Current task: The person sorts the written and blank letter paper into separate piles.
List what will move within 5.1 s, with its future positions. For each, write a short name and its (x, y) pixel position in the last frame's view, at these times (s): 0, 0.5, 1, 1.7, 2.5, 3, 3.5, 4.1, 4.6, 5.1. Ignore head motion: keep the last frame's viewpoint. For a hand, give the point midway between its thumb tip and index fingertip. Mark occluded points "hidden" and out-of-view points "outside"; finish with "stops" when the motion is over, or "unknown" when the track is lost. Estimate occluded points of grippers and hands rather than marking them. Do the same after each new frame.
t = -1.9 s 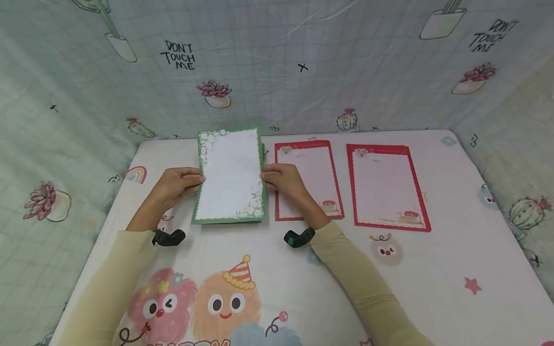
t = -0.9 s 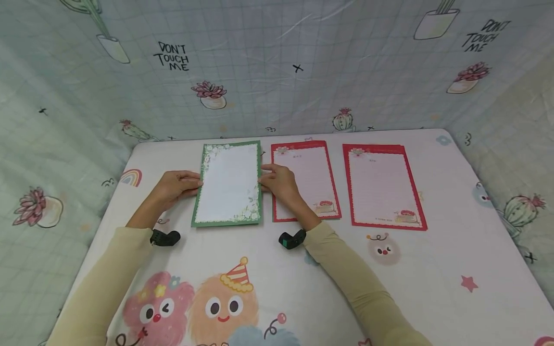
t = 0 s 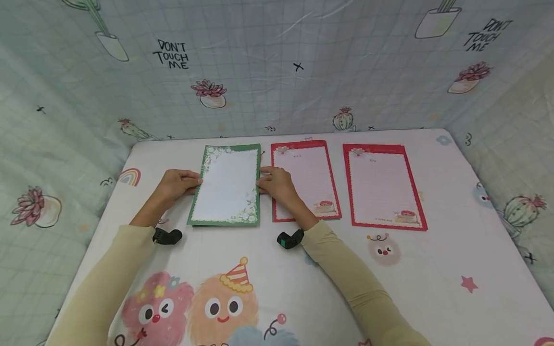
left hand: (198, 179) (199, 179) (197, 183) (214, 183) (266, 185) (270, 179) stops
right hand: (256, 176) (256, 175) (259, 175) (293, 172) (335, 176) (333, 175) (333, 174) (332, 177) stops

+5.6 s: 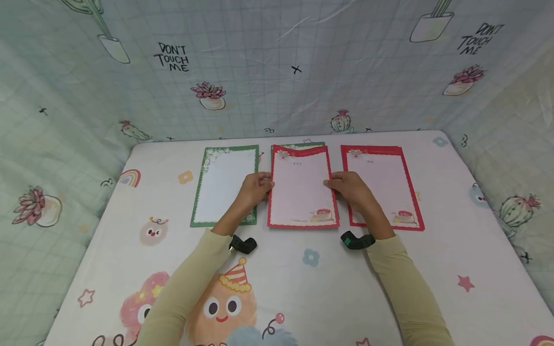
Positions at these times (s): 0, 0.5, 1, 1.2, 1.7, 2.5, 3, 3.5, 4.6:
red-bordered letter paper with writing: (302, 186) (303, 187) (304, 189) (304, 188) (302, 184) (304, 186) (305, 183) (311, 181) (332, 180)
left hand: (271, 179) (272, 182) (275, 187) (277, 187) (274, 185) (277, 180) (279, 182) (283, 178) (300, 176)
right hand: (324, 182) (325, 182) (325, 182) (326, 181) (324, 183) (325, 184) (328, 181) (333, 178) (357, 176)

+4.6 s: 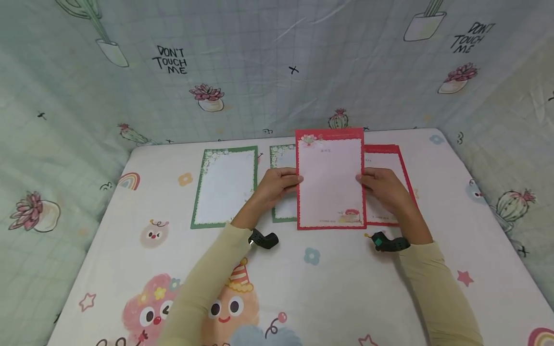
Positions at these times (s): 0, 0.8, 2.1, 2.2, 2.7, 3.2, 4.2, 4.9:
red-bordered letter paper with writing: (331, 179) (346, 178) (365, 178) (365, 179) (372, 179) (377, 179) (380, 184) (379, 184)
left hand: (299, 176) (312, 174) (329, 173) (330, 172) (338, 171) (343, 171) stops
right hand: (355, 174) (372, 171) (392, 168) (393, 168) (401, 168) (407, 170) (412, 172) (410, 176)

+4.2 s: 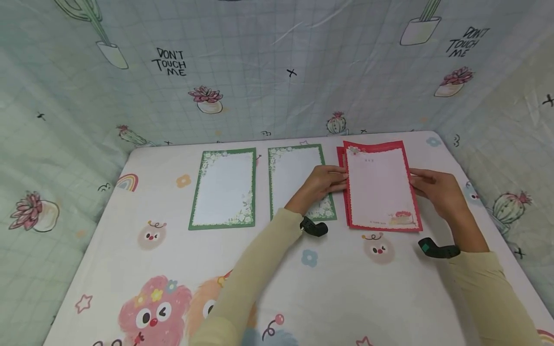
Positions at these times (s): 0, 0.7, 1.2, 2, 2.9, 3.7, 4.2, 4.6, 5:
left hand: (346, 173) (345, 173) (345, 174) (338, 169) (322, 165) (283, 167) (265, 169) (261, 172) (262, 174)
right hand: (410, 173) (409, 177) (409, 179) (411, 177) (405, 171) (365, 175) (350, 176) (338, 178) (331, 179)

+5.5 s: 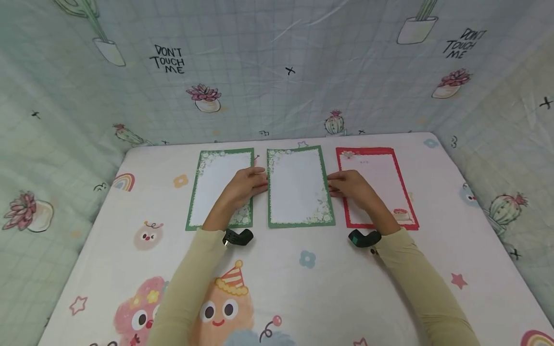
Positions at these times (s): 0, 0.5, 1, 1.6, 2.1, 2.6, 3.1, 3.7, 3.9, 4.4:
green-bordered letter paper: (298, 185) (300, 187) (298, 185) (298, 182) (294, 182) (289, 181) (285, 181) (278, 180) (275, 181) (267, 182)
left hand: (263, 174) (269, 175) (267, 177) (266, 175) (261, 175) (259, 179) (253, 175) (246, 176) (243, 177) (234, 179)
right hand: (327, 181) (325, 181) (325, 178) (324, 178) (321, 177) (317, 177) (313, 178) (306, 178) (303, 178) (295, 180)

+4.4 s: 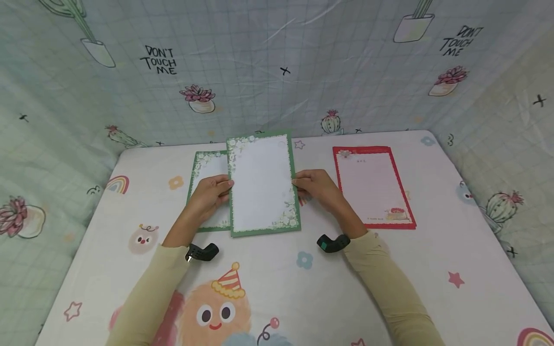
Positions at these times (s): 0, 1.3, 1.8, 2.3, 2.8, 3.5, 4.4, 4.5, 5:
green-bordered letter paper: (263, 184) (244, 188) (238, 188) (230, 189) (224, 189) (218, 188) stops
left hand: (230, 181) (209, 183) (203, 181) (197, 181) (192, 182) (187, 181) stops
right hand: (291, 181) (271, 185) (265, 185) (258, 187) (252, 188) (246, 186) (249, 178) stops

